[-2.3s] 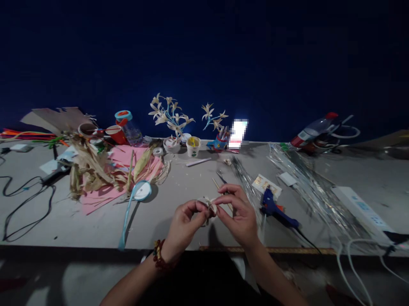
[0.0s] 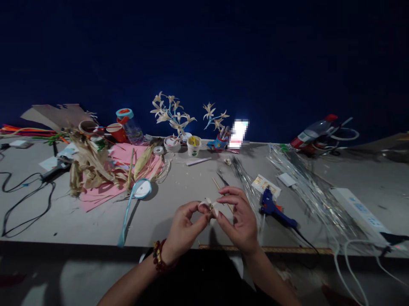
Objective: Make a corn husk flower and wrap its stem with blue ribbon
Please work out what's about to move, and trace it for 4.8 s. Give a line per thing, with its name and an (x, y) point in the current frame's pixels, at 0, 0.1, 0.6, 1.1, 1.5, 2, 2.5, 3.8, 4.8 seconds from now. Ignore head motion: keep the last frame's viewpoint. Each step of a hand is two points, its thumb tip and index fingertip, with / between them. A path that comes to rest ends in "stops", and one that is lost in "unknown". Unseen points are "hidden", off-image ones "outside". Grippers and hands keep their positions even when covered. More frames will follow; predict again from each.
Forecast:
corn husk flower: (210, 207) (210, 206) (212, 213) (215, 219) (217, 223) (217, 224) (216, 224) (167, 194) (164, 193)
left hand: (211, 212)/(207, 218) (211, 212)/(207, 218) (209, 215)/(213, 216) (211, 220)/(219, 222) (212, 223)/(219, 225) (213, 224)/(218, 227) (212, 223)/(217, 224) (167, 200)/(171, 197) (161, 199)/(165, 194)
right hand: (218, 210)/(218, 203) (219, 211)/(219, 203) (219, 218)/(224, 202) (218, 220)/(221, 214) (220, 225)/(217, 223) (220, 226)/(218, 226) (219, 229)/(216, 223) (221, 195)/(227, 209) (168, 151)/(171, 148)

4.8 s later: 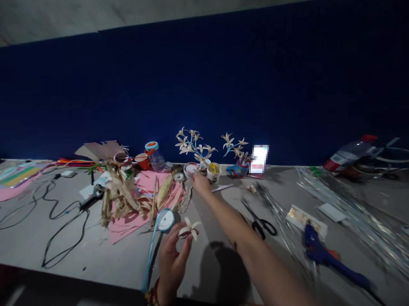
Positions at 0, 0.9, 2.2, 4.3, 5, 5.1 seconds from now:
corn husk flower: (190, 229) (235, 242) (245, 248) (239, 233) stops
blue hot glue gun: (315, 247) (315, 247) (315, 247) (288, 293) (273, 289) (274, 289)
left hand: (189, 236)/(192, 230) (238, 250)/(239, 250) (247, 256)/(247, 255) (238, 240)/(239, 243) stops
right hand: (189, 179)/(191, 175) (257, 247)/(253, 245) (261, 258)/(260, 252) outside/(288, 280) (276, 296)/(270, 272) (278, 296)/(271, 272)

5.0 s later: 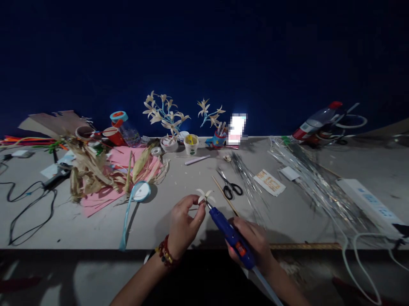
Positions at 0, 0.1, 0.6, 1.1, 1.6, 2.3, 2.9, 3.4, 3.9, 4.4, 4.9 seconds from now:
corn husk flower: (204, 197) (205, 197) (205, 197) (206, 197) (206, 197) (206, 198) (206, 198) (201, 196) (194, 196) (196, 200) (202, 197)
small corn husk petal: hidden hidden hidden hidden hidden hidden hidden (207, 206) (207, 205) (209, 207) (226, 211)
blue hot glue gun: (230, 233) (230, 233) (232, 233) (232, 233) (232, 233) (233, 234) (232, 232) (269, 207) (277, 203) stops
left hand: (202, 203)/(203, 206) (203, 203)/(203, 205) (203, 203)/(204, 205) (204, 203)/(205, 206) (204, 204)/(205, 205) (204, 204)/(205, 206) (204, 204)/(206, 207) (201, 203)/(197, 207) (198, 203)/(194, 205) (200, 207)/(194, 210) (204, 204)/(203, 212)
right hand: (230, 237)/(228, 222) (231, 237)/(229, 221) (231, 236)/(229, 222) (234, 235)/(230, 225) (234, 236)/(230, 225) (235, 237)/(230, 226) (234, 236)/(230, 225) (270, 214)/(268, 204) (284, 210)/(281, 201) (209, 215)/(214, 206) (226, 207)/(229, 208)

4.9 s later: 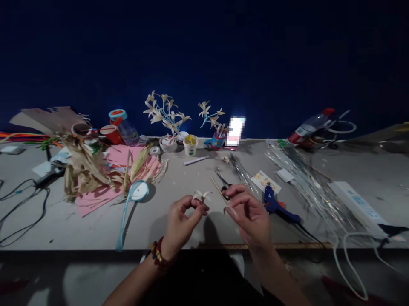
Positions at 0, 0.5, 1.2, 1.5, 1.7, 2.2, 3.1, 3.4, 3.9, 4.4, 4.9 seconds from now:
corn husk flower: (202, 197) (209, 206) (211, 207) (210, 207) (210, 207) (211, 207) (215, 209) (215, 209) (217, 212) (218, 213) (218, 216)
small corn husk petal: (226, 211) (216, 213) (217, 214) (217, 213) (216, 213) hidden hidden hidden hidden hidden hidden
left hand: (203, 204)/(202, 212) (208, 213)/(209, 219) (207, 216)/(208, 221) (207, 216)/(208, 222) (208, 216)/(208, 222) (208, 217)/(208, 223) (208, 218)/(209, 221) (209, 219)/(209, 222) (211, 219)/(210, 224) (211, 219)/(211, 225) (211, 220)/(215, 223)
right hand: (226, 207)/(229, 208) (220, 212)/(216, 212) (220, 213)/(217, 212) (221, 212)/(217, 210) (220, 211)/(217, 210) (220, 209)/(218, 209) (218, 212)/(223, 202) (218, 212)/(223, 204) (220, 215)/(226, 206) (221, 216)/(226, 208) (220, 222)/(226, 205)

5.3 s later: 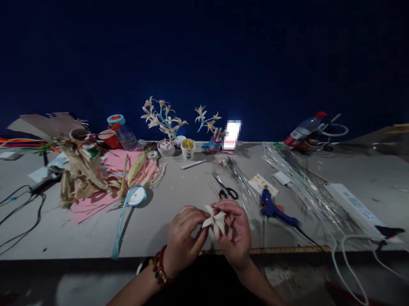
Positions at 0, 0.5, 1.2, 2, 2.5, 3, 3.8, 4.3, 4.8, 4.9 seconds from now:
corn husk flower: (215, 220) (204, 210) (188, 218) (124, 192) (156, 197) (173, 196) (172, 193) (168, 189) stops
left hand: (206, 225)/(212, 227) (208, 214)/(203, 220) (187, 222)/(193, 216) (133, 194)/(129, 193) (160, 200)/(161, 202) (176, 203)/(174, 204) (177, 196)/(176, 199) (175, 193)/(173, 194) stops
right hand: (216, 226)/(221, 210) (229, 210)/(226, 205) (245, 202)/(245, 217) (226, 202)/(225, 205) (176, 216)/(174, 208) (183, 220)/(183, 221) (228, 194)/(231, 192) (234, 194)/(234, 192) (230, 196)/(231, 195) (231, 197)/(231, 196)

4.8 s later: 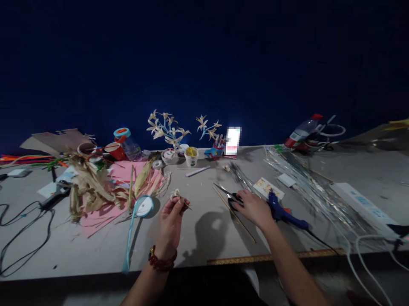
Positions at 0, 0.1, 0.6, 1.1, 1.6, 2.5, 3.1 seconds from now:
corn husk flower: (176, 196) (175, 197) (173, 193) (169, 198) (174, 216) (184, 199) (196, 207)
black scissors: (230, 196) (230, 196) (230, 208) (205, 232) (208, 231) (217, 227) (239, 208)
left hand: (183, 200)/(181, 200) (183, 200)/(180, 200) (180, 197)/(176, 197) (177, 200)/(175, 201) (187, 214)/(188, 218) (195, 202)/(192, 204) (197, 211)/(200, 211)
right hand: (237, 201)/(237, 200) (237, 202)/(238, 201) (230, 212)/(227, 210) (210, 242)/(205, 244) (210, 250)/(209, 242) (214, 234)/(215, 236) (243, 214)/(247, 212)

